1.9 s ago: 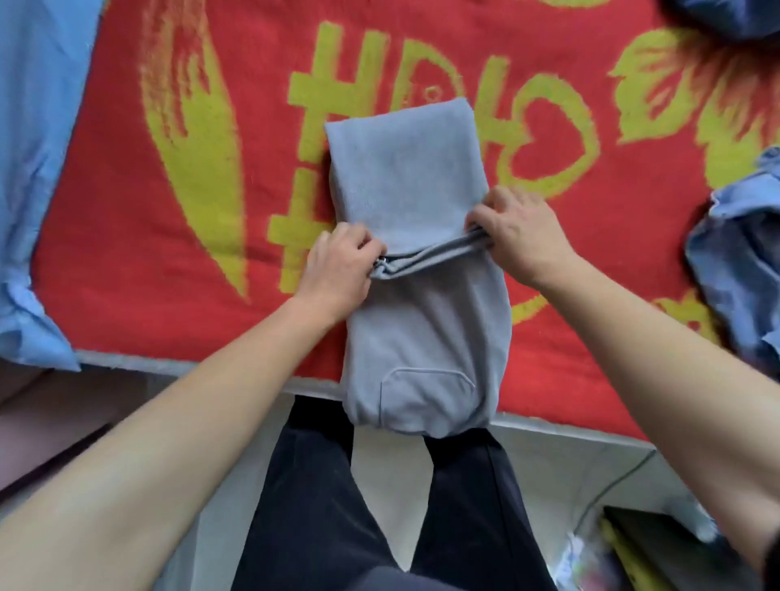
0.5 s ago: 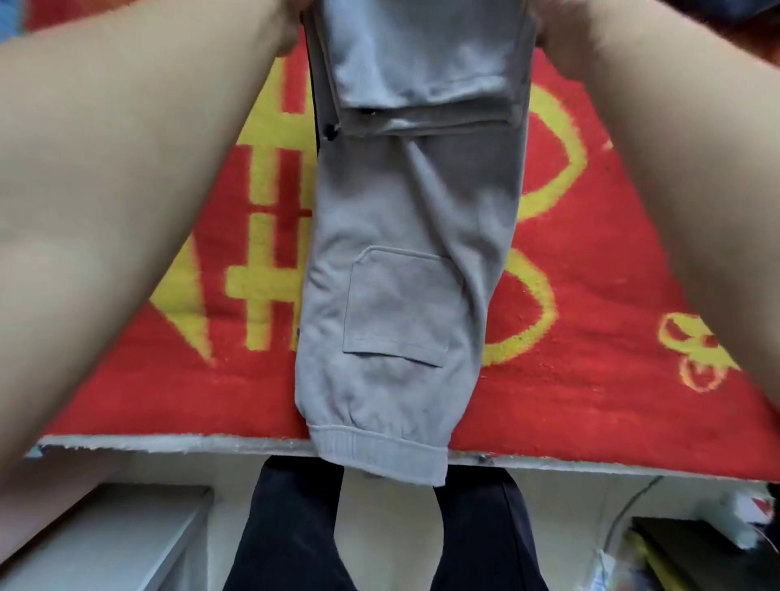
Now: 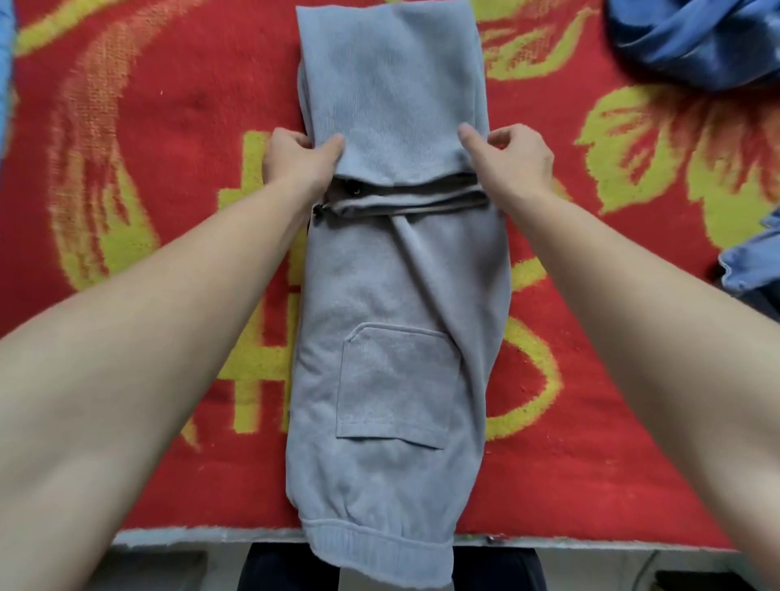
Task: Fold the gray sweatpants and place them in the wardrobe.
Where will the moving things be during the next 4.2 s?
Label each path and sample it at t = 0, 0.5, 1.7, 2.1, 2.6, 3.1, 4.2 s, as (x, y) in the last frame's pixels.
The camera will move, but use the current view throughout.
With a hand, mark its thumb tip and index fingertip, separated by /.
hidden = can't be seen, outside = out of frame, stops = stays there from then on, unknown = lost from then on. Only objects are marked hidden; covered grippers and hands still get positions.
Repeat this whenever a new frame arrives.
gray sweatpants: (400, 268) (399, 257) (396, 266) (396, 230) (394, 252) (394, 261) (390, 346)
left hand: (344, 133)/(313, 140) (360, 114)/(344, 126) (365, 182)/(362, 193) outside (343, 165)/(330, 146) (352, 145)/(329, 119) (327, 245)/(322, 217)
right hand: (464, 124)/(477, 156) (440, 105)/(476, 150) (446, 178)/(472, 199) outside (462, 146)/(466, 135) (449, 115)/(459, 110) (499, 255)/(494, 233)

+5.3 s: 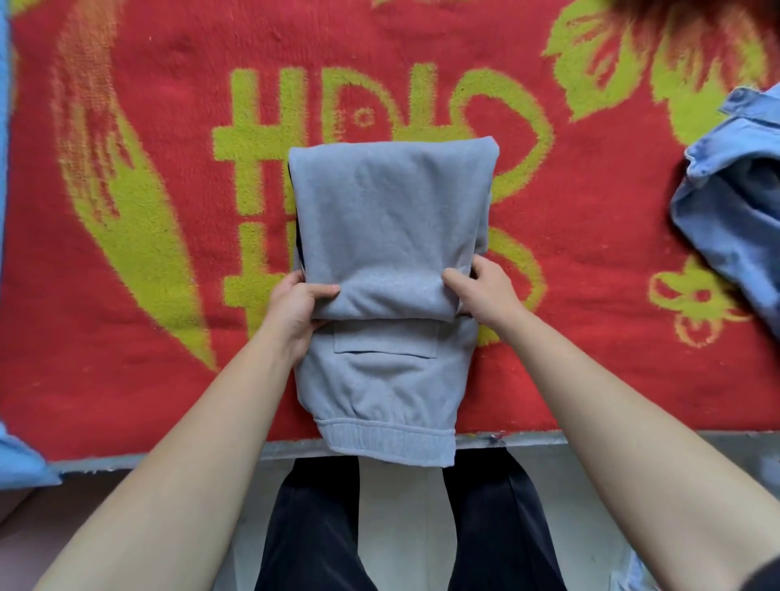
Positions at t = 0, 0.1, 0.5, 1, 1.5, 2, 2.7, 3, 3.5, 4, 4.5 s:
gray sweatpants: (388, 292) (389, 289) (390, 280) (388, 272) (386, 317) (388, 393) (394, 390) (395, 386) (392, 386) (399, 375) (383, 455)
left hand: (341, 293)/(332, 275) (335, 283)/(321, 275) (373, 182)/(343, 134) (354, 170)/(341, 105) (324, 237)/(330, 207) (309, 488)/(322, 451) (376, 493)/(366, 408) (376, 481)/(366, 397) (402, 459)/(389, 402) (365, 418)/(383, 366) (328, 487)/(336, 446)
right hand: (444, 274)/(446, 279) (442, 270)/(445, 272) (411, 198)/(449, 150) (430, 167)/(446, 95) (490, 225)/(485, 200) (468, 475)/(441, 430) (445, 442)/(499, 409) (439, 441)/(439, 416) (452, 409)/(446, 431) (464, 388)/(451, 407) (474, 560)/(593, 417)

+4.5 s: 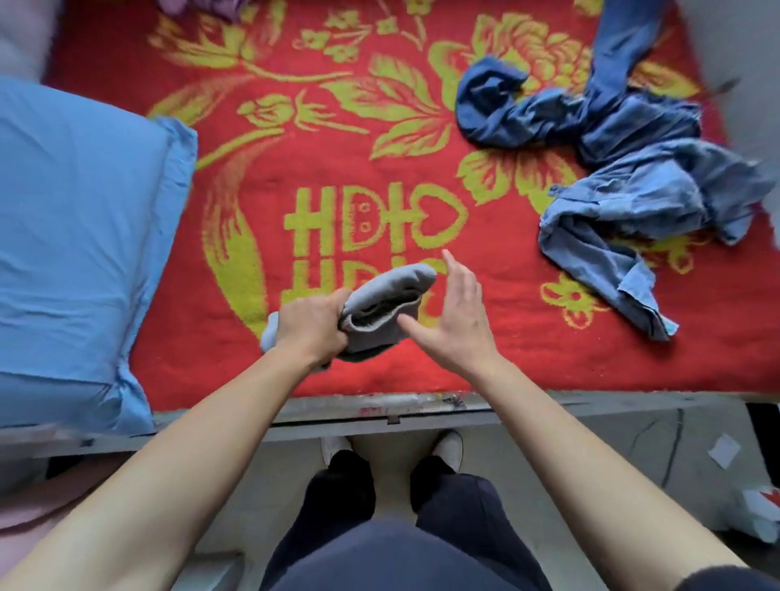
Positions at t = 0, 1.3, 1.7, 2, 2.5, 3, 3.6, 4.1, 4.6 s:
gray sweatpants: (366, 311) outside outside hidden outside outside outside outside outside
left hand: (339, 326)/(343, 307) outside outside outside outside outside outside outside outside
right hand: (400, 315)/(443, 256) outside outside outside outside outside outside outside outside

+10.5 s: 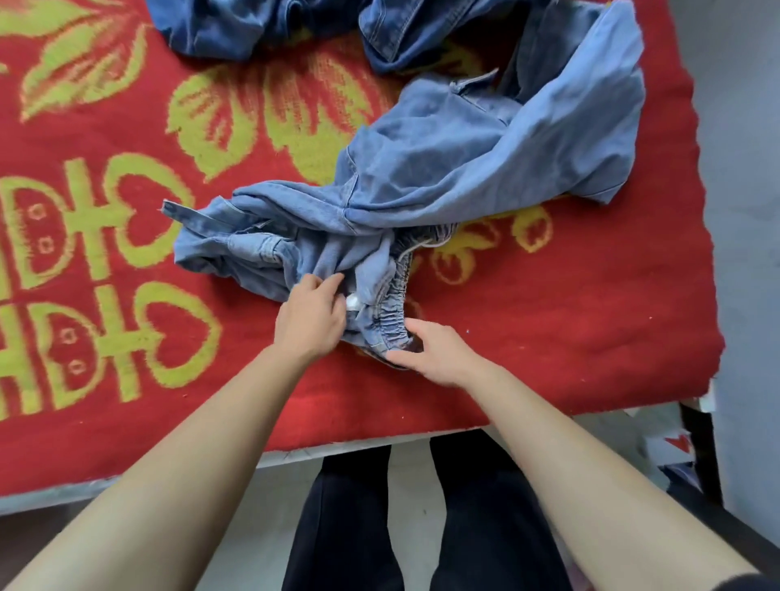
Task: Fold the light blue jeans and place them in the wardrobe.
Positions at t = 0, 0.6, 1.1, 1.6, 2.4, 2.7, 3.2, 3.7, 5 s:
light blue jeans: (408, 201) (397, 188) (390, 196) (416, 234) hidden hidden hidden hidden hidden
left hand: (340, 294)/(339, 277) (442, 326)/(388, 296) (353, 314)/(336, 301) (298, 342)/(305, 312) unknown
right hand: (388, 357)/(389, 343) (465, 258)/(461, 230) (452, 257)/(445, 222) (474, 301)/(482, 283) unknown

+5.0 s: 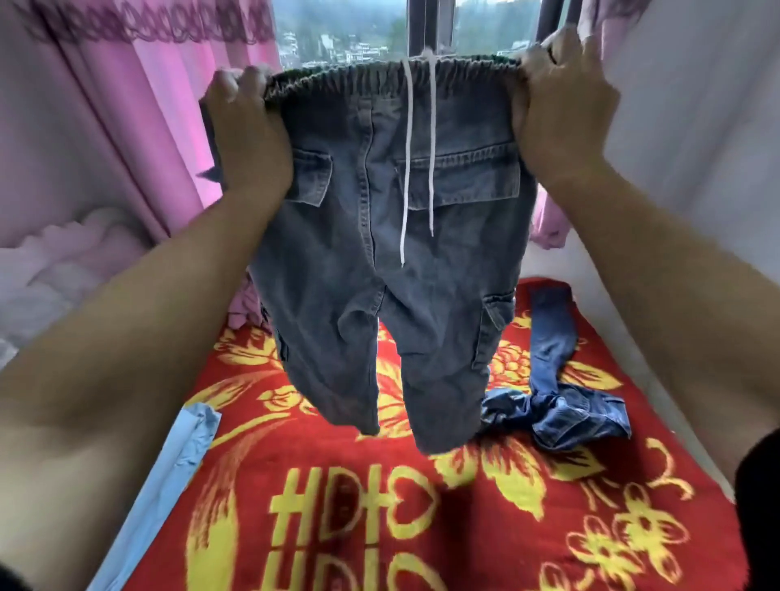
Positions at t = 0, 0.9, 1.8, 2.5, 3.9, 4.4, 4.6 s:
light blue jeans: (384, 262) (367, 557) outside outside outside outside outside
left hand: (250, 124)/(260, 75) outside outside outside outside outside outside
right hand: (524, 70)/(537, 54) outside outside outside (471, 565)/(475, 569) (448, 550)/(446, 560) (406, 542)/(407, 559)

